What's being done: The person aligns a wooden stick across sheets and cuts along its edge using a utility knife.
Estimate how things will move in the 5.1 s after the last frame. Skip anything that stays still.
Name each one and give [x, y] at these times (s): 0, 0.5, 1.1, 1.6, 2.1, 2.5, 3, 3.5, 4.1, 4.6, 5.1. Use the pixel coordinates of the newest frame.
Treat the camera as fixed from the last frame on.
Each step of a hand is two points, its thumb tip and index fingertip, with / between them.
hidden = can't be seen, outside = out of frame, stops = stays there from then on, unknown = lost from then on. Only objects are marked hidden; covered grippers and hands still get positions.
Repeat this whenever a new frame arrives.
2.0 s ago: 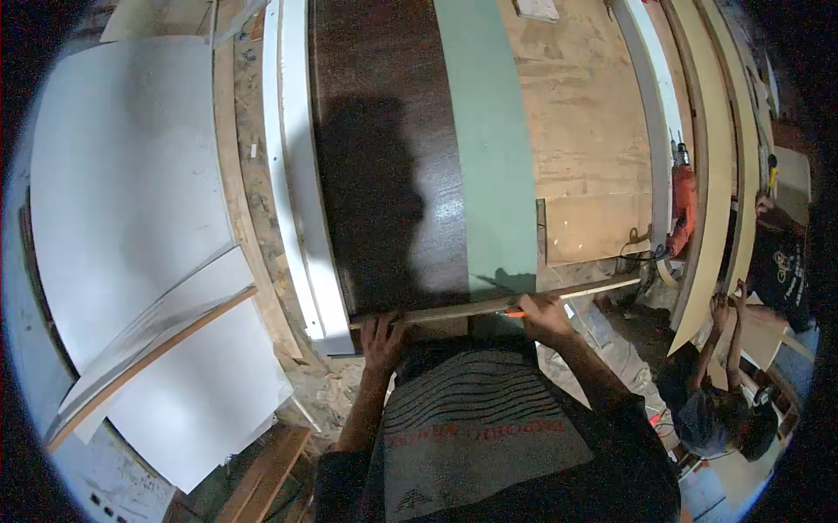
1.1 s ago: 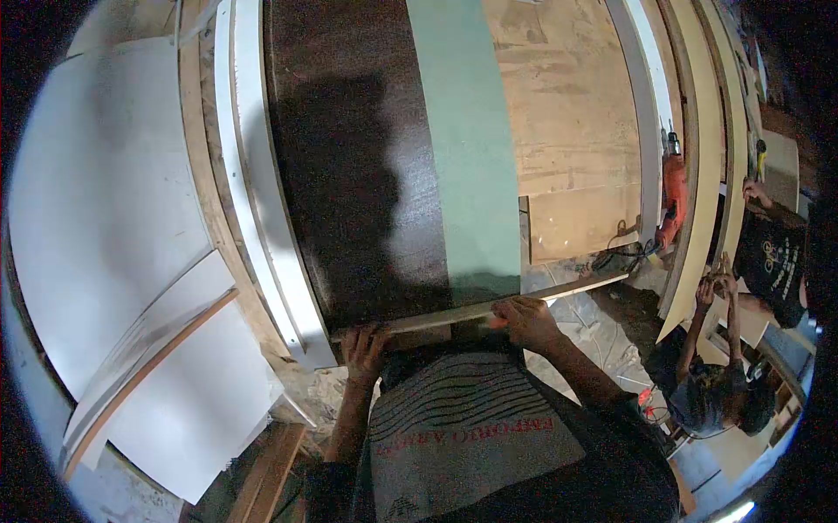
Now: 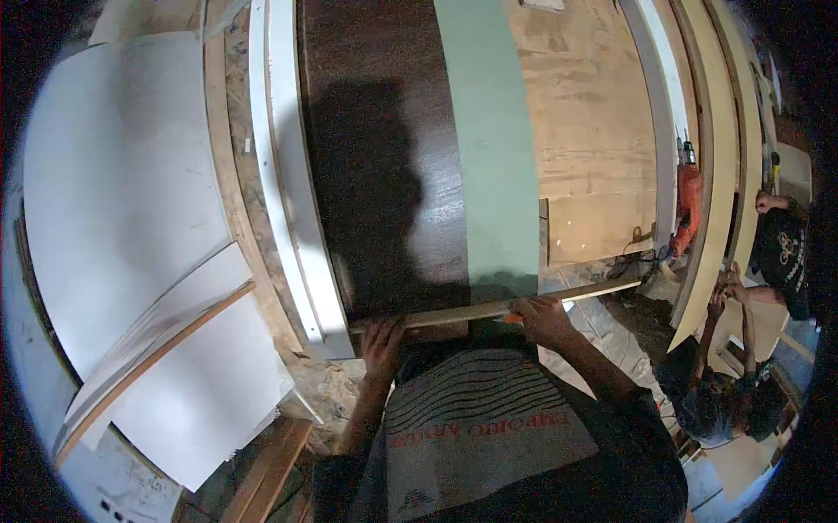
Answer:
orange utility knife: [515, 318] [512, 311] [510, 313] [513, 301] [386, 305] [367, 322] [360, 332] [369, 324] [466, 313] [467, 296] [376, 320]
left hand: [403, 334]/[404, 322] [404, 329]/[405, 318] [428, 336]/[428, 321] [428, 329]/[432, 317] [425, 337]/[427, 321] [432, 339]/[431, 325] [387, 344]/[379, 333] [363, 349]/[360, 340] [363, 337]/[363, 335] stops
right hand: [517, 316]/[517, 309] [517, 313]/[516, 306] [522, 318]/[521, 308] [516, 310]/[524, 297] [404, 307]/[384, 290] [383, 327]/[362, 318] [383, 332]/[363, 320] [383, 343]/[369, 322] [492, 323]/[455, 307] [502, 308]/[464, 290] [401, 331]/[375, 316]

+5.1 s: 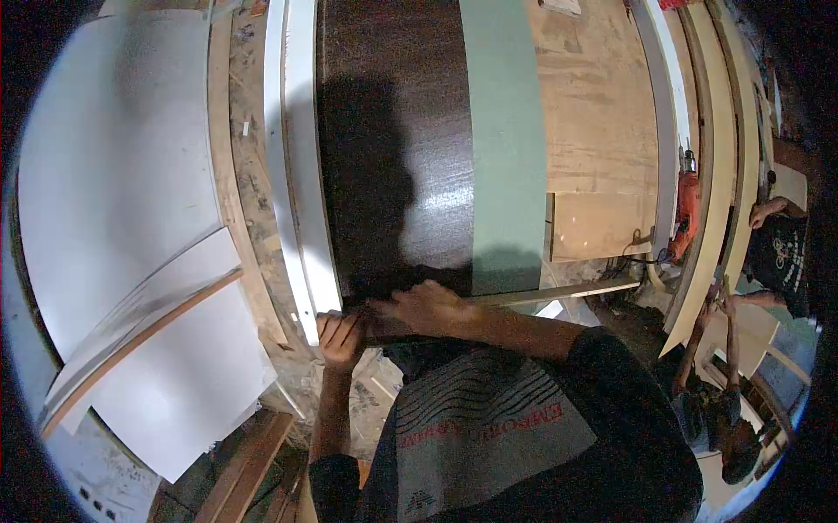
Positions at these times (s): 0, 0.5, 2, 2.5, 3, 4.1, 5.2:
long wooden stick: [492, 301] [496, 299] [525, 303] [548, 310] [574, 317] [149, 425] outside
orange utility knife: [376, 306] [372, 306] [515, 293] [541, 304] [568, 316] [180, 437] [132, 16]
right hand: [401, 318]/[374, 301] [388, 321]/[373, 302] [522, 301]/[508, 296] unknown

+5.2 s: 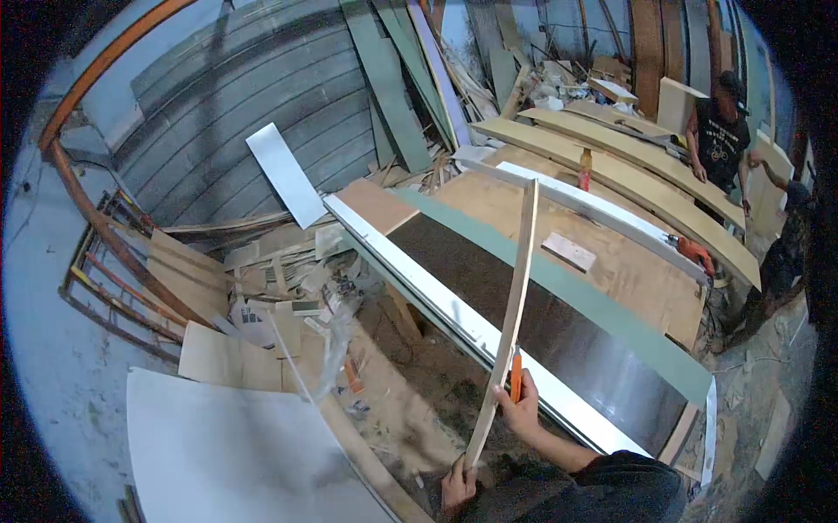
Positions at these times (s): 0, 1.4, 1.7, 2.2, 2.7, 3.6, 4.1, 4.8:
long wooden stick: [511, 327] [431, 186] [425, 191] [427, 195] stops
orange utility knife: [516, 377] [434, 185] [429, 190] [429, 196] [413, 214] [406, 223] [406, 223] [418, 210]
left hand: [472, 468]/[462, 455] [351, 237]/[355, 239] [374, 213]/[376, 210] [395, 216]/[405, 204] [400, 221]/[403, 215] [400, 223]/[404, 216] [415, 211]/[420, 197] [417, 212]/[422, 201]
right hand: [496, 386]/[507, 379] [426, 186]/[433, 190] [423, 188]/[430, 193] [423, 195]/[430, 199] [407, 214]/[409, 218] [400, 222]/[401, 227] [398, 226]/[401, 231] [414, 209]/[423, 211]

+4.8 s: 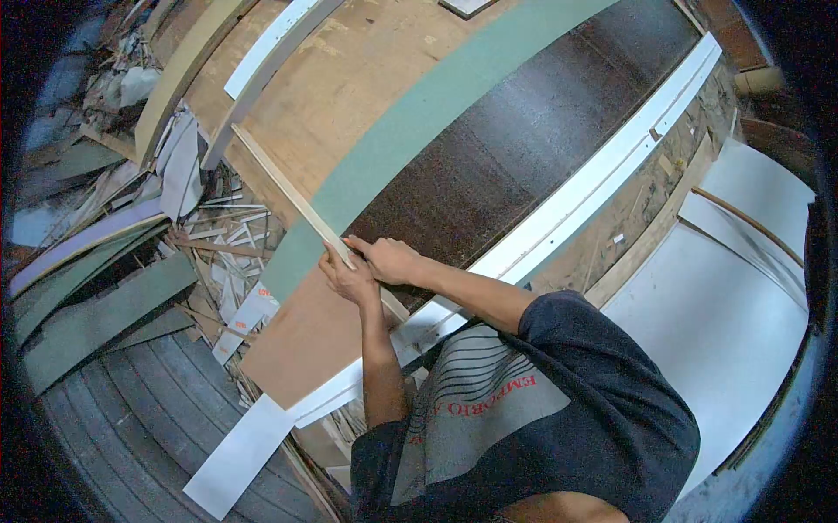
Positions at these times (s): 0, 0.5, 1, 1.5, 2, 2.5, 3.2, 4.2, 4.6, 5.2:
orange utility knife: [359, 248] [352, 251] [410, 318] [385, 285] [359, 251] [351, 253] [397, 307] [355, 255] [352, 254] [348, 255]
right hand: [360, 257]/[356, 238] [347, 261]/[353, 247] [420, 330]/[408, 304] [417, 330]/[417, 321] [372, 270]/[359, 244] [352, 268]/[351, 243] [407, 322]/[399, 294] [368, 278]/[353, 243] [364, 273]/[350, 242] [354, 271]/[347, 242]

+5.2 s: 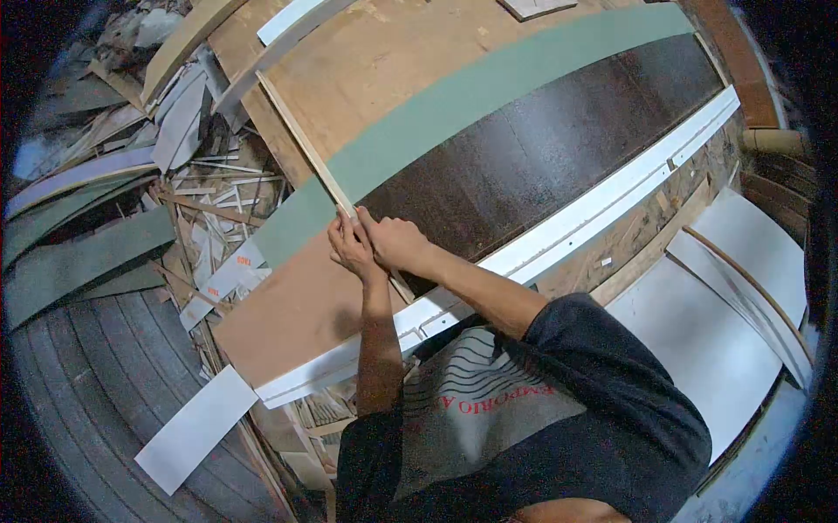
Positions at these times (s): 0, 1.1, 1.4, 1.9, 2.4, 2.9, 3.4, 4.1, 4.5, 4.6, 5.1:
orange utility knife: [365, 221] [416, 294] [392, 228] [366, 218] [377, 240] [384, 242] [367, 213] [361, 215] [384, 249] [384, 248] [378, 222]
right hand: [370, 239]/[366, 208] [430, 313]/[415, 281] [412, 267]/[397, 227] [375, 244]/[369, 209] [384, 261]/[381, 229] [405, 277]/[388, 232] [383, 245]/[374, 206] [367, 238]/[367, 209] [395, 277]/[387, 236] [397, 278]/[387, 237] [395, 253]/[381, 214]

